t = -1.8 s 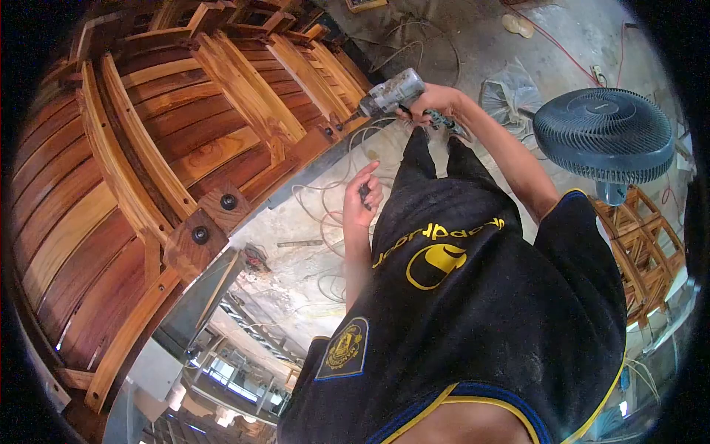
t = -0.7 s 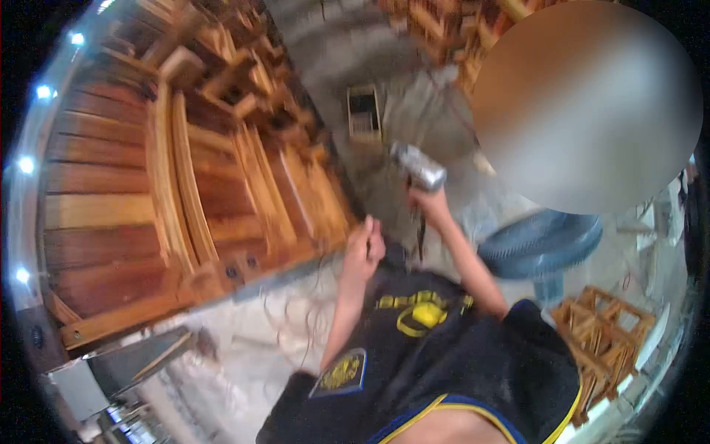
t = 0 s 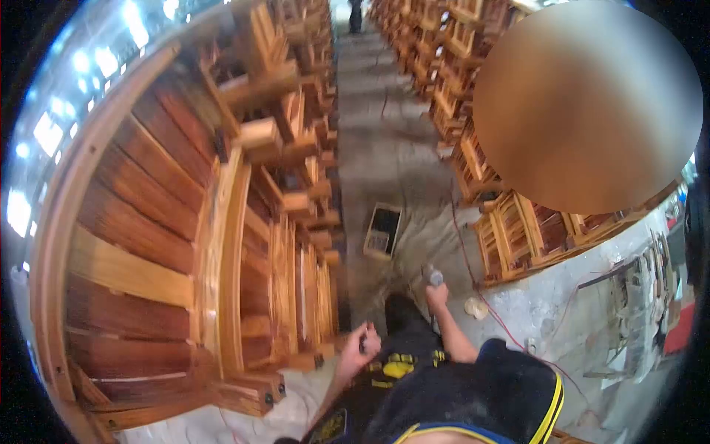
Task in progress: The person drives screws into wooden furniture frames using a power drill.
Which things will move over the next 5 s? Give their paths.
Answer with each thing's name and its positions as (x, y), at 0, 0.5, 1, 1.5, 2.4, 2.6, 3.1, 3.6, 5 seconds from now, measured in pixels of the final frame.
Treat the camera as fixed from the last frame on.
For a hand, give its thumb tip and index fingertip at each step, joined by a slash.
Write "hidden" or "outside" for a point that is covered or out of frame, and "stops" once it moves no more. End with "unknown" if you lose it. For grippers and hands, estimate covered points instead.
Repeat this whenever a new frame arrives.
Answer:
silver pneumatic drill: (434, 277) (433, 249) (434, 242) (448, 192) (374, 145) (365, 118) (356, 101) (356, 110) (371, 125)
handful of black screw-in feet: (363, 342) (384, 254) (355, 240) (337, 251) hidden hidden (293, 112) (301, 123) (309, 160)
left hand: (364, 324)/(370, 327) (382, 238)/(390, 240) (346, 226)/(354, 219) (331, 241)/(338, 236) (318, 175)/(329, 175) (295, 124)/(309, 123) (281, 92)/(297, 96) (282, 103)/(297, 101) (291, 147)/(299, 146)
right hand: (428, 286)/(434, 286) (433, 257)/(434, 261) (435, 252)/(437, 256) (458, 192)/(459, 189) (389, 160)/(377, 153) (378, 140)/(367, 135) (367, 125)/(354, 119) (369, 134)/(356, 128) (378, 149)/(367, 145)

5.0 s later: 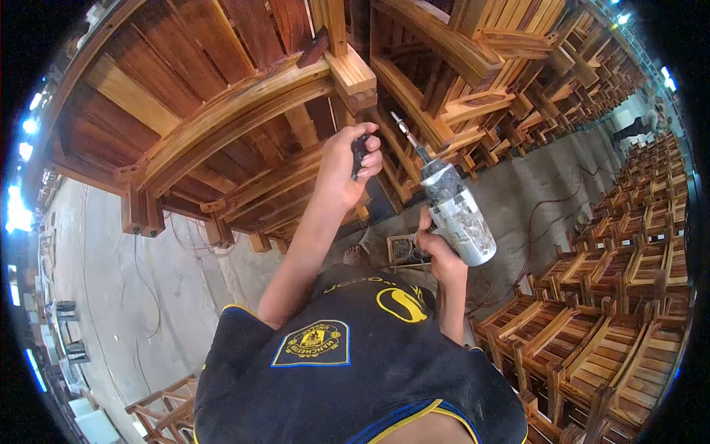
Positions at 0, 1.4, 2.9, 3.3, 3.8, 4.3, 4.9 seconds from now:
silver pneumatic drill: (457, 213) (516, 67) (534, 17) (527, 6) (529, 3) outside outside
handful of black screw-in feet: (358, 154) outside hidden hidden hidden hidden hidden
left hand: (361, 123)/(370, 132) outside outside outside outside outside outside
right hand: (422, 236)/(422, 219) (458, 96)/(465, 66) (484, 69)/(486, 28) (488, 63)/(491, 10) (485, 58)/(488, 9) (495, 40)/outside (491, 28)/outside

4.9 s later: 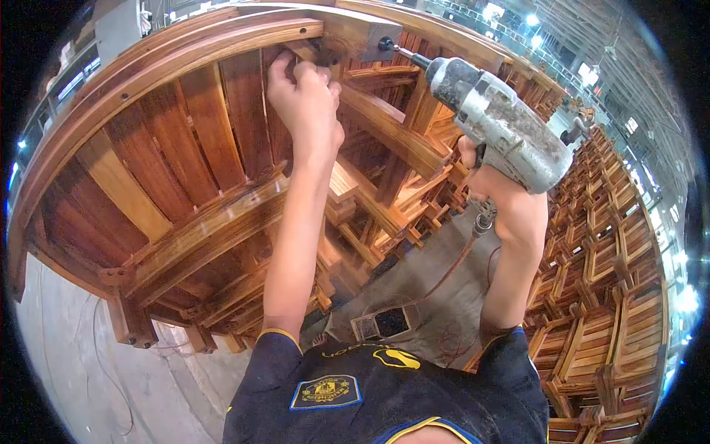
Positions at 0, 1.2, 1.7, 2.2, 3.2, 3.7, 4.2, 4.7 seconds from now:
silver pneumatic drill: (499, 122) (478, 141) (499, 127) stops
left hand: (311, 63)/(307, 55) (345, 291)/(357, 289) (349, 280)/(358, 279) (346, 281)/(355, 276) (347, 284)/(357, 279) (343, 286)/(354, 281) stops
right hand: (477, 168)/(475, 136) (445, 178)/(448, 154) (465, 168)/(464, 163) (467, 174)/(465, 145) (465, 180)/(463, 137) stops

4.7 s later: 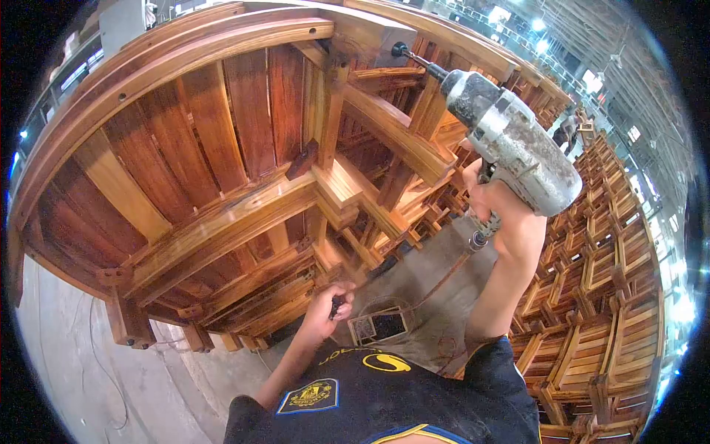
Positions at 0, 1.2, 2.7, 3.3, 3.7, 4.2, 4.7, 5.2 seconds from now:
silver pneumatic drill: (511, 141) (401, 267) (415, 285) (411, 292) (403, 298) (399, 302) (390, 302) (374, 303)
handful of black screw-in feet: (336, 306) (354, 293) (351, 297) (352, 308) (345, 313) (329, 305) (325, 298) (305, 302)
left hand: (342, 291)/(352, 286) (356, 276)/(367, 265) (357, 279)/(371, 274) (358, 283)/(368, 286) (350, 283)/(355, 292) (331, 284)/(338, 286) (316, 270)/(329, 277) (301, 276)/(312, 284)
right hand: (478, 193)/(475, 147) (381, 293)/(383, 277) (394, 311)/(399, 292) (394, 318)/(397, 298) (390, 322)/(391, 303) (388, 328)/(383, 304) (384, 330)/(379, 310) (375, 330)/(366, 316)

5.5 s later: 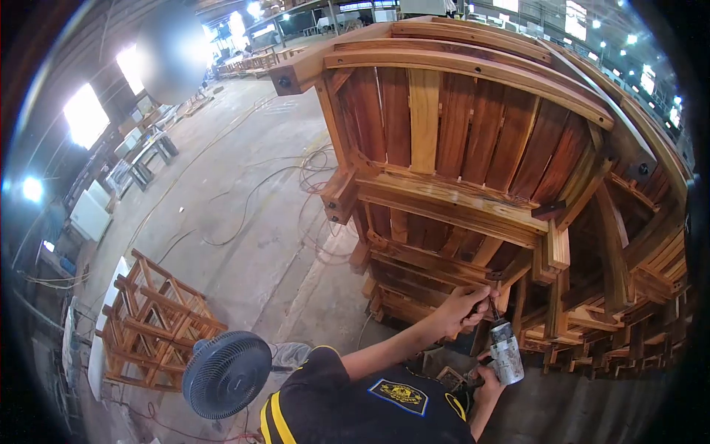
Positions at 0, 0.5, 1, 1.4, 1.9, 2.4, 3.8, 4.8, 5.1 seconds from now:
silver pneumatic drill: (505, 353) (509, 366) (512, 370) (512, 370) (510, 369) (509, 373) (505, 377) (509, 369) (521, 363)
handful of black screw-in feet: (470, 312) (473, 325) (456, 342) (465, 347) (470, 327) (478, 318) (483, 311) (505, 313) (521, 309)
left hand: (487, 288)/(495, 295) (494, 301)/(503, 308) (465, 333)/(467, 338) (477, 336)/(479, 342) (482, 315)/(486, 322) (490, 306)/(496, 311) (497, 293)/(500, 306) (529, 298)/(523, 310) (548, 289)/(543, 303)
right hand: (480, 369)/(490, 356) (479, 378)/(486, 370) (483, 383)/(494, 370) (483, 382)/(493, 370) (483, 380)/(490, 367) (482, 383)/(489, 374) (481, 386)/(490, 372) (488, 380)/(504, 371) (496, 374)/(514, 363)

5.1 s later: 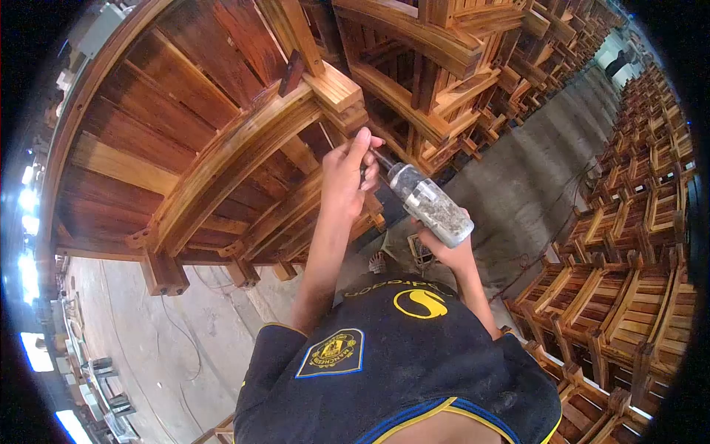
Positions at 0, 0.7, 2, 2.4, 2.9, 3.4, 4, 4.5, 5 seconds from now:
silver pneumatic drill: (430, 204) (420, 177) stops
handful of black screw-in feet: (362, 175) (353, 151) hidden hidden hidden hidden hidden hidden hidden
left hand: (364, 132)/(378, 145) (360, 117)/(374, 109) (291, 78)/(288, 77) (289, 82)/(290, 80) (286, 80)/(287, 74) (286, 82)/(284, 73) (289, 85)/(282, 71) (302, 81)/(298, 64) (303, 78)/(289, 68)
right hand: (420, 236)/(424, 211) (412, 200)/(405, 184) (416, 198)/(411, 183) (416, 197)/(410, 182) (417, 197)/(412, 184) (415, 197)/(412, 184) (417, 197)/(412, 184) (407, 203)/(408, 184) (416, 197)/(412, 183)

